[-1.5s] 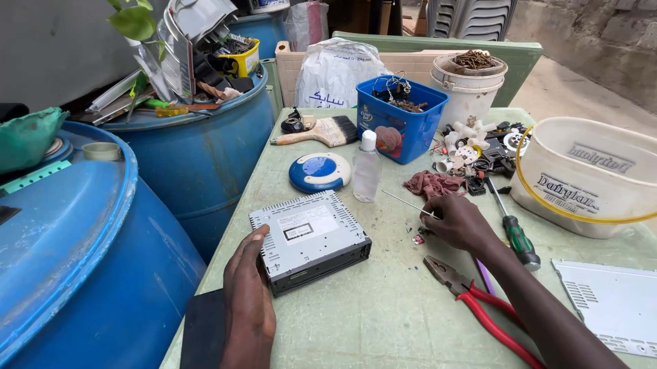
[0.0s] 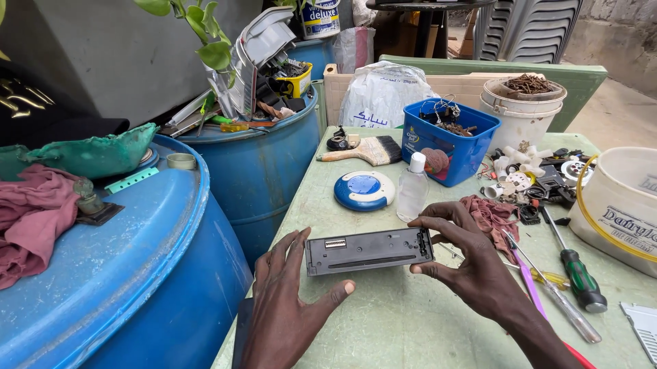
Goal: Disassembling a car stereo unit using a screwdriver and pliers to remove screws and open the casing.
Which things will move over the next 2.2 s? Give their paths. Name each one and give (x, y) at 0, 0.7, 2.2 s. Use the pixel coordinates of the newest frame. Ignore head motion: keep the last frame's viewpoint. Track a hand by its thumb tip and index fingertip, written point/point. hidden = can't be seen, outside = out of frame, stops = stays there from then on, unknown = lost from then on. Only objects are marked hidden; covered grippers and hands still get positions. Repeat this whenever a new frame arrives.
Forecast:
car stereo unit: (369, 251) (388, 273) (393, 276)
left hand: (351, 279)/(308, 226) (358, 258)/(344, 238) (357, 264)/(343, 238)
right hand: (410, 269)/(407, 223) (437, 261)/(424, 218) (442, 259)/(430, 234)

